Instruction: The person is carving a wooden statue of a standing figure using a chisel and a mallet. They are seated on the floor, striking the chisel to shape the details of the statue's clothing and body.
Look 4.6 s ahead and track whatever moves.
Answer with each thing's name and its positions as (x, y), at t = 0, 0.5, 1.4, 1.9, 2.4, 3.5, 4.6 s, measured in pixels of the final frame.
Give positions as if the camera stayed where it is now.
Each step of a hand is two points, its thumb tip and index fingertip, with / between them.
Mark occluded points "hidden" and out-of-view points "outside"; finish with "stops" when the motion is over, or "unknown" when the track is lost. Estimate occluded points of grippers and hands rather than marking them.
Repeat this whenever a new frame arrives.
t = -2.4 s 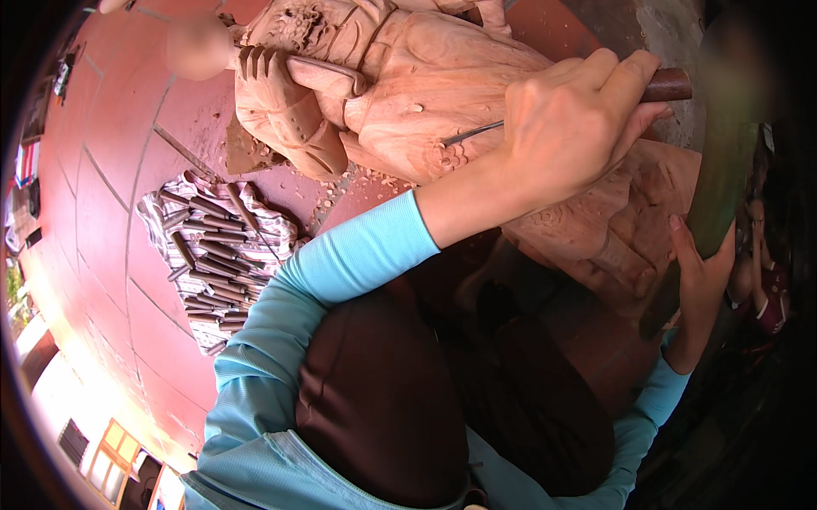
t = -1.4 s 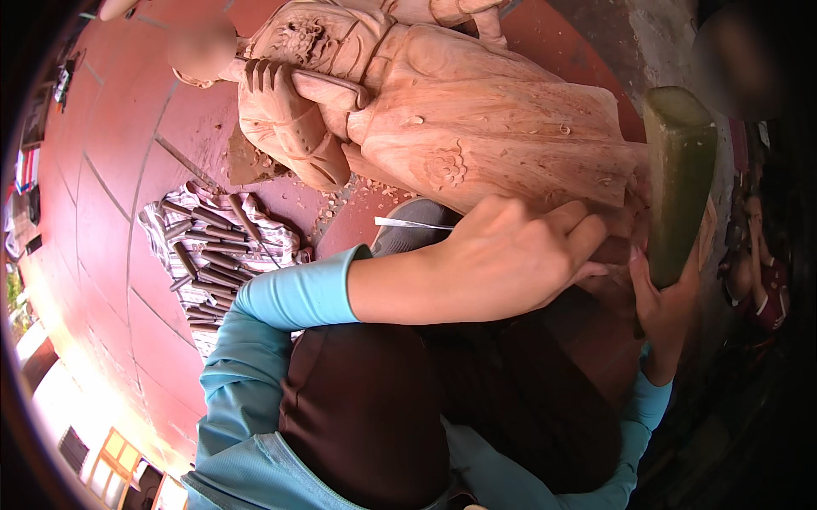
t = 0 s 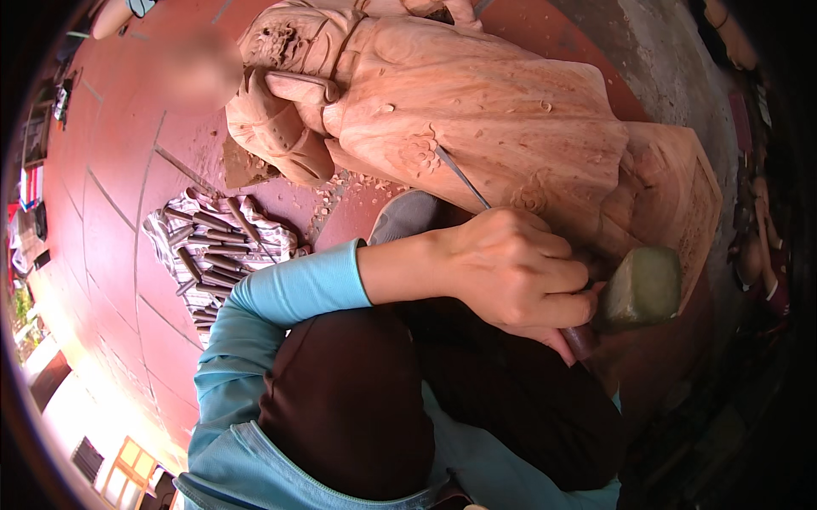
green wooden mallet: (636, 291) (655, 301) (647, 304) (650, 306) (650, 307) (651, 219) (665, 280)
narrow chisel with brown wooden handle: (513, 245) (536, 209) (523, 235) (517, 232) (526, 223) (530, 156) (505, 252)
left hand: (563, 345)/(575, 296) (610, 276)/(595, 239) (582, 329)/(599, 278) (577, 318)/(590, 270) (599, 288)/(622, 251) (639, 198)/(608, 163) (557, 337)/(564, 327)
right hand: (590, 290)/(606, 265) (604, 302)/(607, 294) (589, 310)/(618, 283) (598, 308)/(599, 300) (597, 309)/(610, 297) (610, 262)/(629, 245) (596, 303)/(607, 292)

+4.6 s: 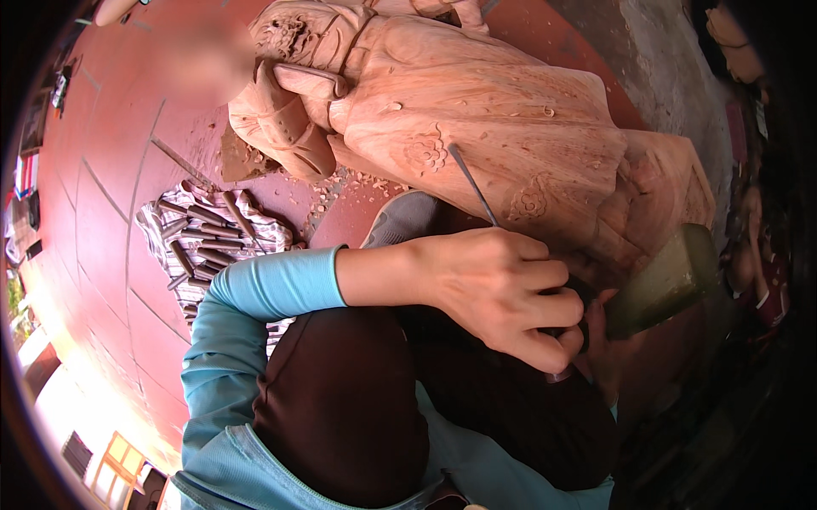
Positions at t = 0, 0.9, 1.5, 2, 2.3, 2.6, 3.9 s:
green wooden mallet: (659, 286) (617, 414) (614, 423) (621, 416) (631, 405) (644, 312) (696, 203)
narrow chisel with brown wooden handle: (507, 252) (489, 252) (469, 323) (487, 286) (376, 228) (365, 227) (222, 276)
left hand: (556, 337)/(563, 328) (554, 335)/(571, 333) (533, 376)/(522, 350) (546, 369)/(550, 345) (450, 237)/(455, 197) (444, 249)/(442, 232) (245, 275)/(237, 278)
right hand: (591, 306)/(602, 296) (617, 328)/(669, 337) (618, 327)/(666, 342) (616, 321)/(659, 341) (616, 315)/(652, 315) (607, 315)/(647, 290) (683, 223)/(705, 215)

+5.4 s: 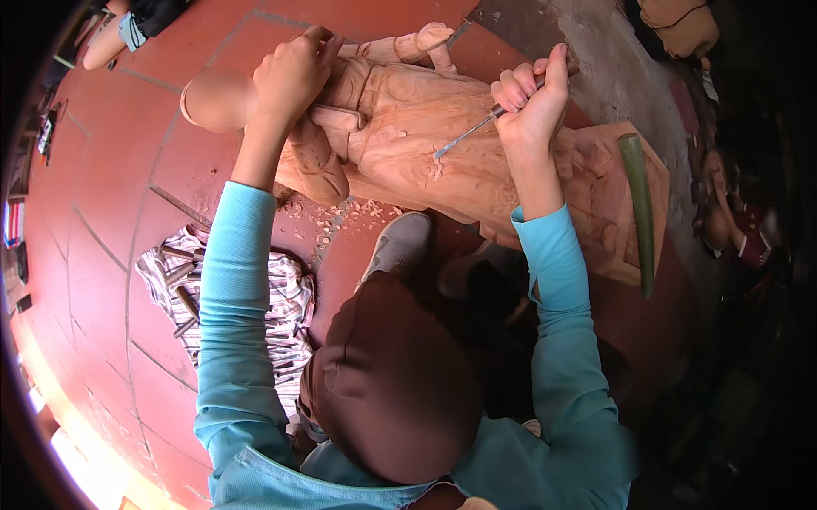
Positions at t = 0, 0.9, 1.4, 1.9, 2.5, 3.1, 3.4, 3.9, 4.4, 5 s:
flared gouge with brown wooden handle: (500, 110) (508, 119) (479, 94) (482, 86) (505, 119) (511, 124) (511, 127) (503, 121) (464, 89) (422, 85)
left hand: (340, 41)/(324, 43) (304, 55)/(292, 68) stops
right hand: (564, 47)/(541, 73) (583, 69)/(553, 100) (521, 21)/(508, 56) (519, 4)/(505, 37) (574, 64)/(549, 92) (585, 75)/(555, 97) (588, 80)/(555, 101) (577, 69)/(545, 96) (501, 3)/(488, 35) outside/(418, 39)

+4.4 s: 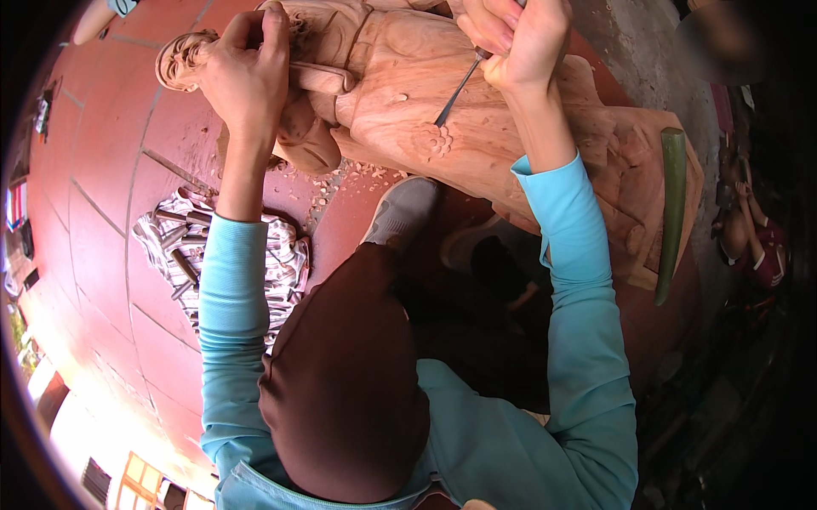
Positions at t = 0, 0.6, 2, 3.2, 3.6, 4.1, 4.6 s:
flared gouge with brown wooden handle: (488, 48) (429, 39) (534, 62) (500, 54) (477, 45) (506, 37) (493, 40)
right hand: outside outside outside/(581, 23) outside outside outside outside

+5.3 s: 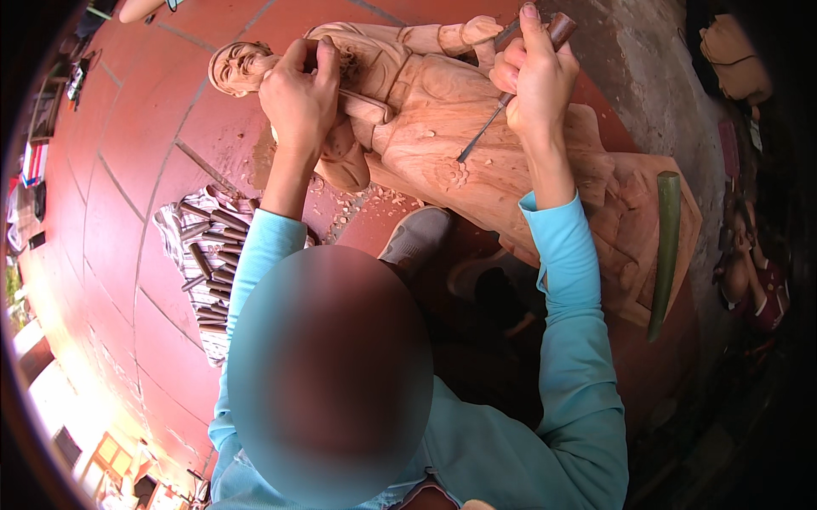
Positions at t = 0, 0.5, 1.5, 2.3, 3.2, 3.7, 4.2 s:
flared gouge with brown wooden handle: (512, 91) (509, 81) (509, 86) (499, 81) (510, 83) (510, 84) (541, 82)
left hand: (326, 40)/(321, 50) (337, 35)/(327, 50) (343, 41)/(331, 45) (340, 43)/(328, 52) (351, 44)/(340, 52) (352, 41)/(343, 49) (411, 76)/(386, 47)
right hand: (530, 5)/(517, 16) outside/(529, 33) (523, 13)/(516, 25) (515, 7)/(516, 38) (499, 5)/(492, 17) (499, 2)/(502, 21) (561, 14)/(573, 50)

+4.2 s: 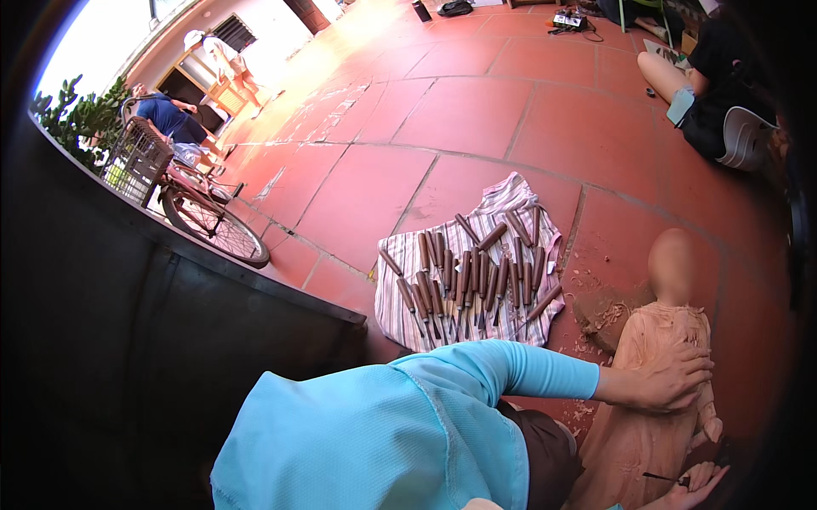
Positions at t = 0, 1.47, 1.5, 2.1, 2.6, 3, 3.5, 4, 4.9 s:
left hand: (684, 406)/(700, 381) (703, 337)/(691, 339) (701, 336)/(689, 338) (702, 337)/(694, 335) (703, 341)/(694, 341) stops

